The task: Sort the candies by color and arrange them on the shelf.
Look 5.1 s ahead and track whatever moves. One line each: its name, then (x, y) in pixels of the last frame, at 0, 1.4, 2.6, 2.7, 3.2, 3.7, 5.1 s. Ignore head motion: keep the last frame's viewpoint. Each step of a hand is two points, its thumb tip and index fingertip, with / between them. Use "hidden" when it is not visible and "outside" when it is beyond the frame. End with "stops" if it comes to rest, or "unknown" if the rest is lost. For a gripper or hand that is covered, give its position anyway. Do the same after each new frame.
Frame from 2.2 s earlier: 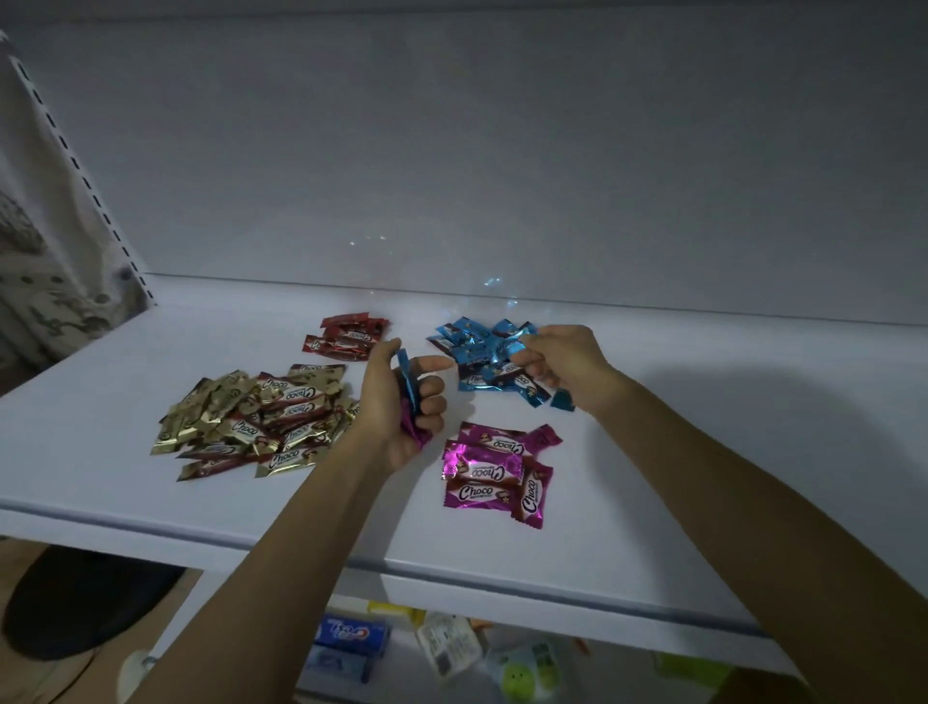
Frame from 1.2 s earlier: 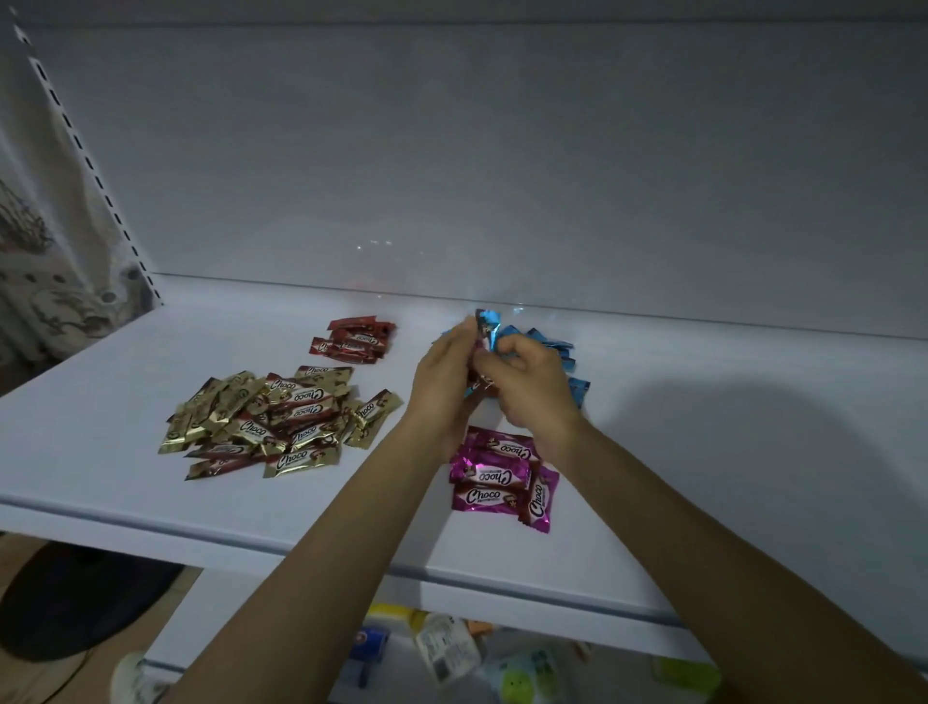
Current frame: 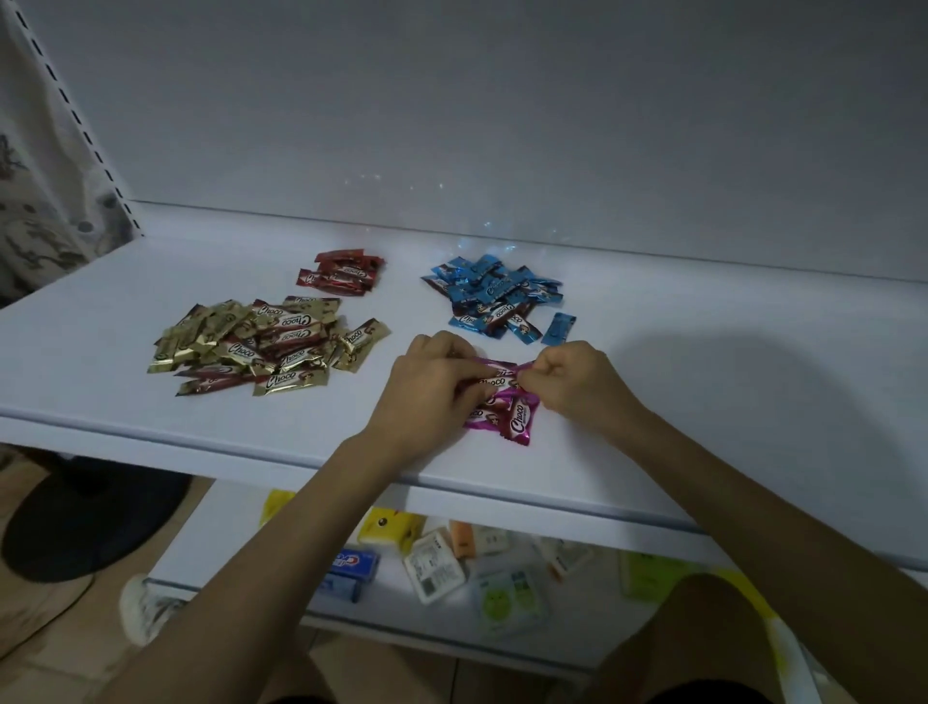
gold Choco candy: hidden hidden hidden hidden (84, 251) (116, 287) (140, 272)
left hand: (490, 381)/(496, 360) (215, 388)/(223, 286) (183, 298)/(204, 297) (167, 286)/(174, 300) (98, 274)/(107, 281) (83, 250)/(84, 273) (62, 231)/(81, 250)
right hand: (520, 376)/(534, 393) (242, 344)/(258, 301) (221, 341)/(243, 320) (223, 338)/(245, 316) (115, 252)/(98, 265) (159, 299)/(170, 274) (140, 288)/(160, 278)

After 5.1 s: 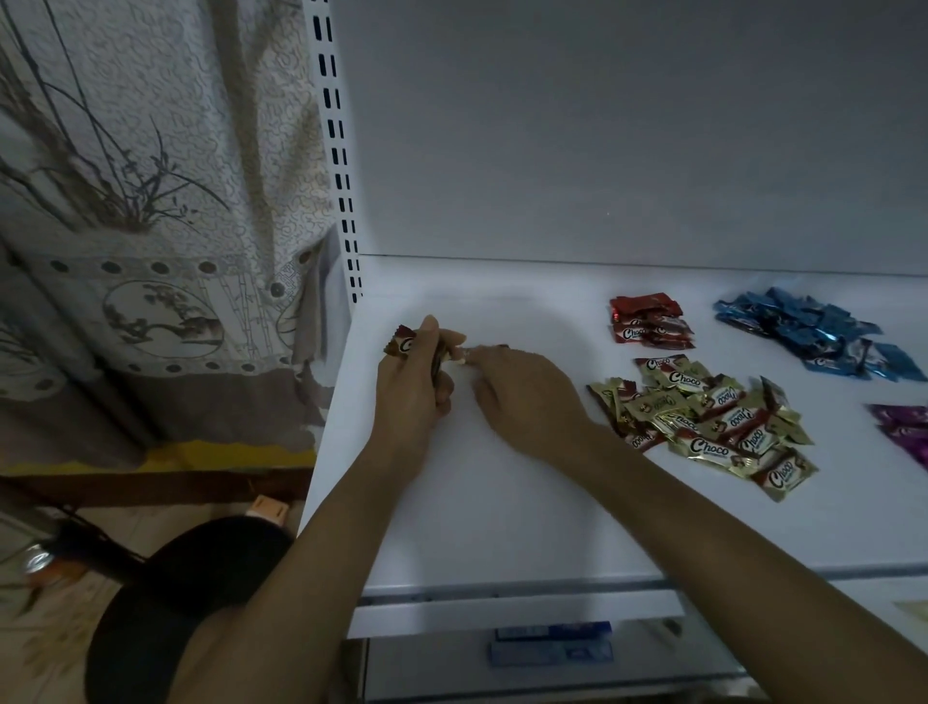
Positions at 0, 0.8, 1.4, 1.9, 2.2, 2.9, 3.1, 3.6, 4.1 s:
gold Choco candy: (473, 353) (463, 298) stops
gold Choco candy: hidden (499, 368) (499, 351) (501, 361) (486, 374) (456, 315) (461, 315) (432, 315) (433, 311)
left hand: (426, 318)/(464, 342) (499, 383)/(524, 374) (460, 346)/(474, 340) (497, 371)/(499, 358) (448, 345)/(461, 337) (454, 341)/(472, 341) (449, 342)/(469, 338) (449, 341)/(470, 339) (438, 338)/(464, 336)
right hand: (481, 374)/(471, 355) (479, 366)/(474, 352) (534, 339)/(521, 328) (504, 332)/(506, 320) (487, 387)/(483, 365) (467, 324)/(457, 303) (479, 311)/(463, 298) (445, 308)/(433, 314) (461, 300)/(449, 298)

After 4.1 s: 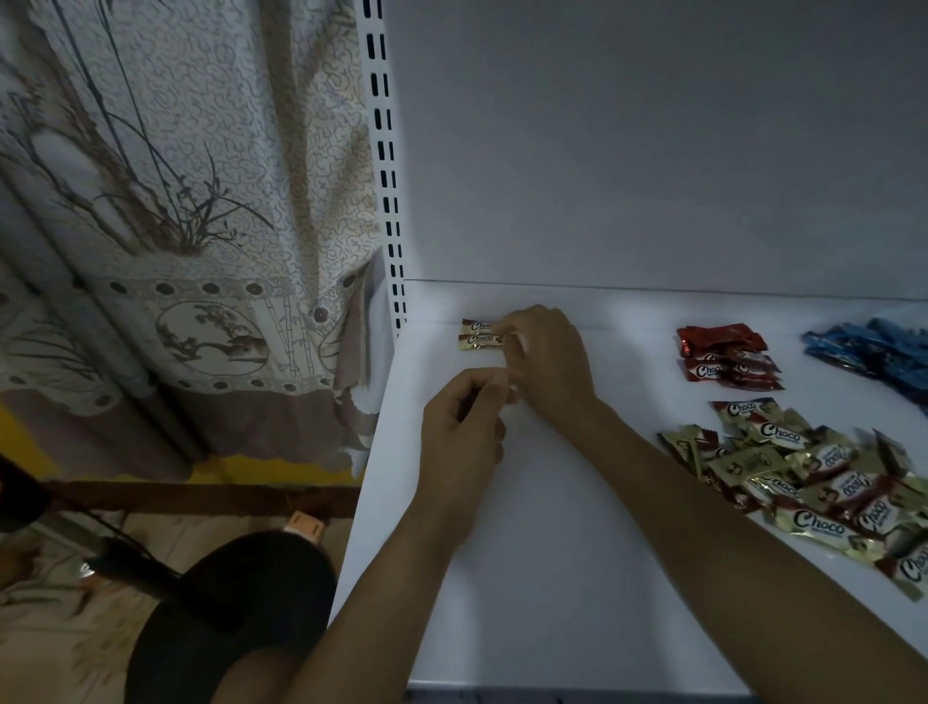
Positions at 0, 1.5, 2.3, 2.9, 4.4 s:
gold Choco candy: hidden (538, 353) (516, 421) (485, 370) (491, 359)
left hand: (491, 378)/(520, 378) (518, 373)/(540, 371) (455, 376)/(443, 344) (452, 378)/(447, 351) (484, 372)/(492, 373)
right hand: (513, 331)/(499, 327) (548, 376)/(531, 343) (524, 407)/(503, 392) (506, 393)/(478, 358) (498, 362)/(490, 368)

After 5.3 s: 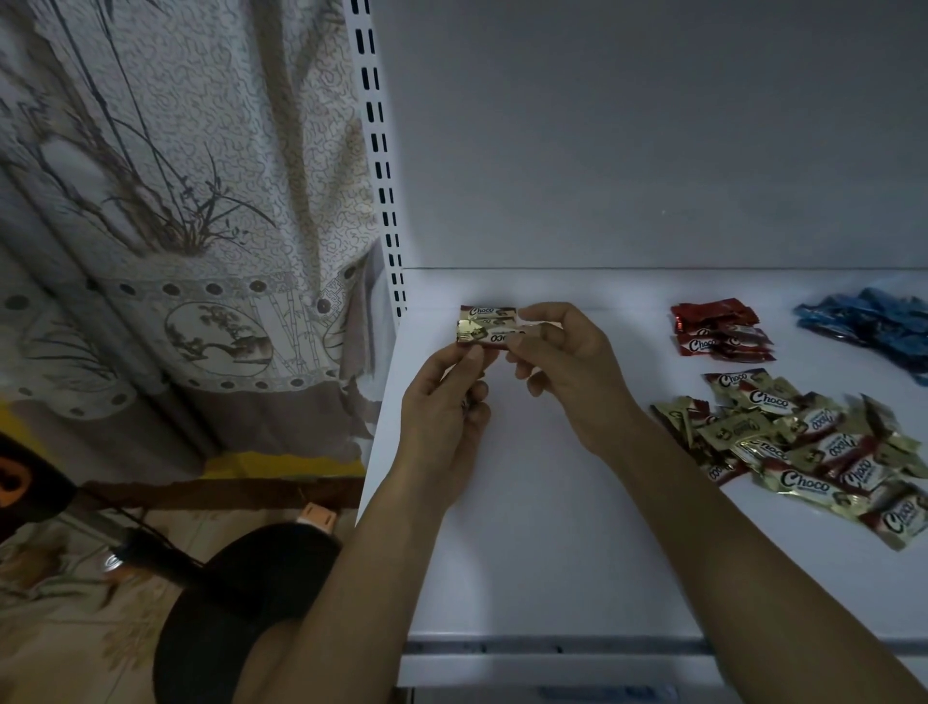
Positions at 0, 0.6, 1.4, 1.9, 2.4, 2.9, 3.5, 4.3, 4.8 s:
gold Choco candy: (490, 332) (512, 365) (493, 384) (485, 356) stops
gold Choco candy: hidden hidden hidden (461, 344) (470, 336) (505, 356) (481, 391) (481, 372) hidden
gold Choco candy: hidden hidden hidden hidden hidden (447, 394) (425, 440) (420, 433) (428, 435)
left hand: (478, 351)/(490, 342) (508, 361)/(516, 351) (438, 358)/(443, 338) (445, 354)/(445, 333) (457, 348)/(449, 343) (441, 354)/(463, 346) (442, 423)/(426, 369) (395, 374)/(430, 362) (386, 368)/(444, 362)
right hand: (510, 341)/(517, 322) (523, 334)/(496, 324) (518, 386)/(500, 381) (507, 389)/(472, 354) (504, 333)/(485, 340) (527, 334)/(518, 326) (510, 388)/(492, 382) (516, 391)/(493, 380) (460, 432)/(424, 395)

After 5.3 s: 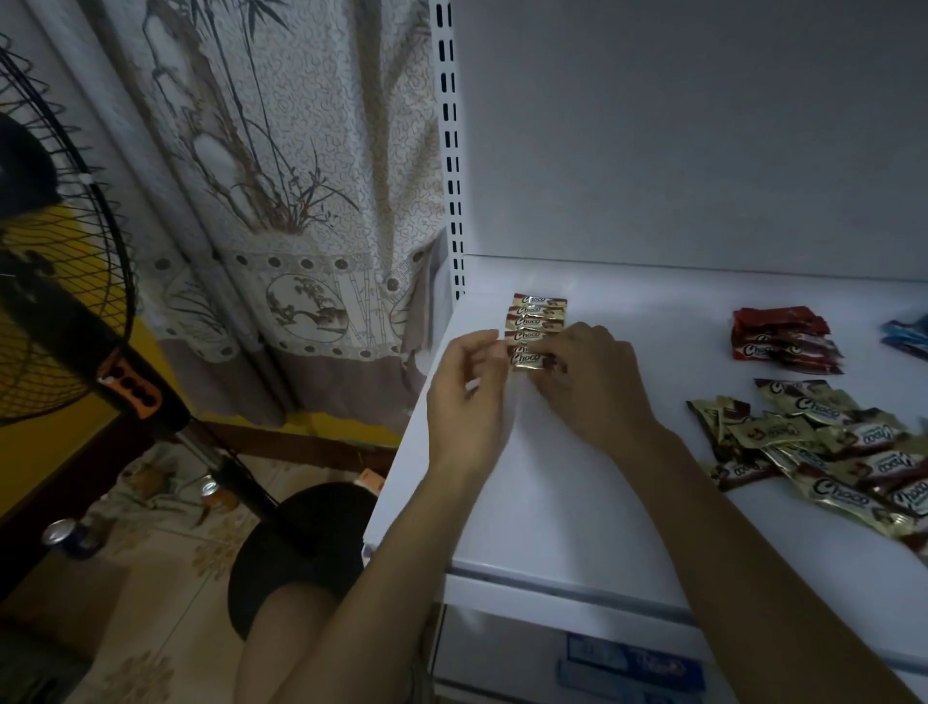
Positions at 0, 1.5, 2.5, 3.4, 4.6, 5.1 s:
gold Choco candy: hidden hidden hidden hidden (569, 370) (486, 359)
left hand: (497, 350)/(499, 335) (516, 385)/(512, 350) (833, 528)/(783, 371) (762, 409)/(771, 399) (524, 341)/(544, 344) (479, 328)/(513, 345)
right hand: (534, 368)/(531, 343) (543, 365)/(553, 342) (830, 421)/(814, 402) (862, 450)/(825, 436) (584, 383)/(592, 366) (505, 374)/(505, 371)

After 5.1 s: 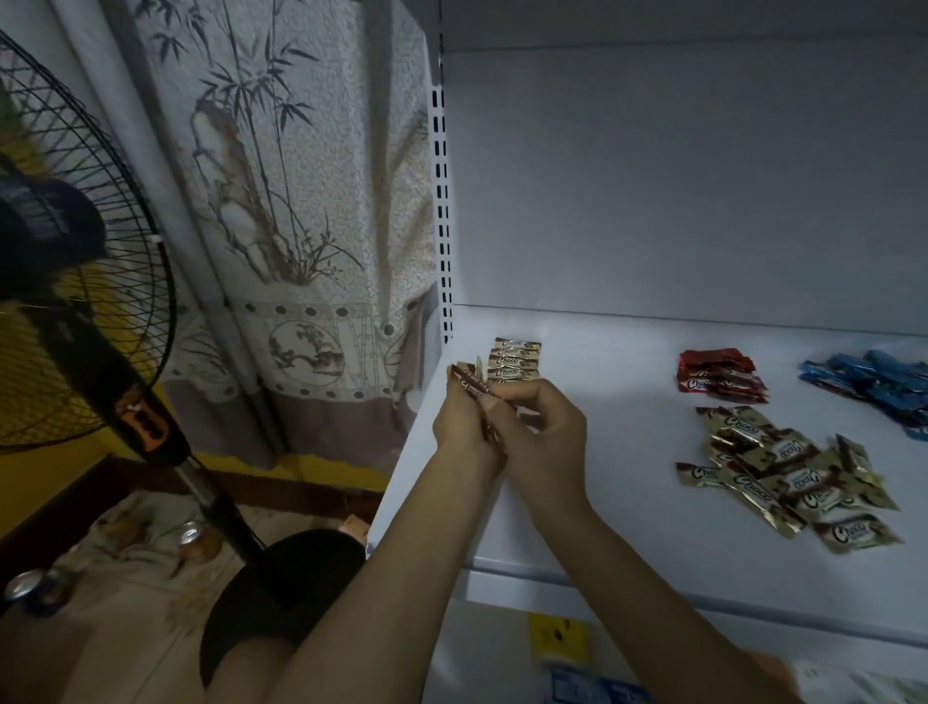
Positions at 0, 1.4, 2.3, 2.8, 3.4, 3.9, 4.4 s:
gold Choco candy: (473, 388) (506, 413) hidden hidden (504, 410) stops
gold Choco candy: hidden hidden (519, 396) (513, 415) (506, 429) (503, 421) (517, 429)
gold Choco candy: hidden (455, 387) (469, 395) (469, 396) (452, 386) (461, 389) (531, 411)
gold and red Choco candy: hidden (471, 412) (484, 428) (484, 431) (471, 420) (475, 427) (493, 446)
left hand: (466, 364)/(495, 377) (462, 376)/(477, 370) (489, 392)/(495, 389) (482, 396)/(492, 393) (456, 382)/(479, 387) (470, 385)/(493, 391) (504, 411)/(514, 415)
right hand: (489, 397)/(489, 393) (528, 434)/(514, 417) (548, 388)/(540, 384) (498, 432)/(511, 392) (526, 437)/(515, 426) (523, 418)/(510, 399) (557, 398)/(549, 403)

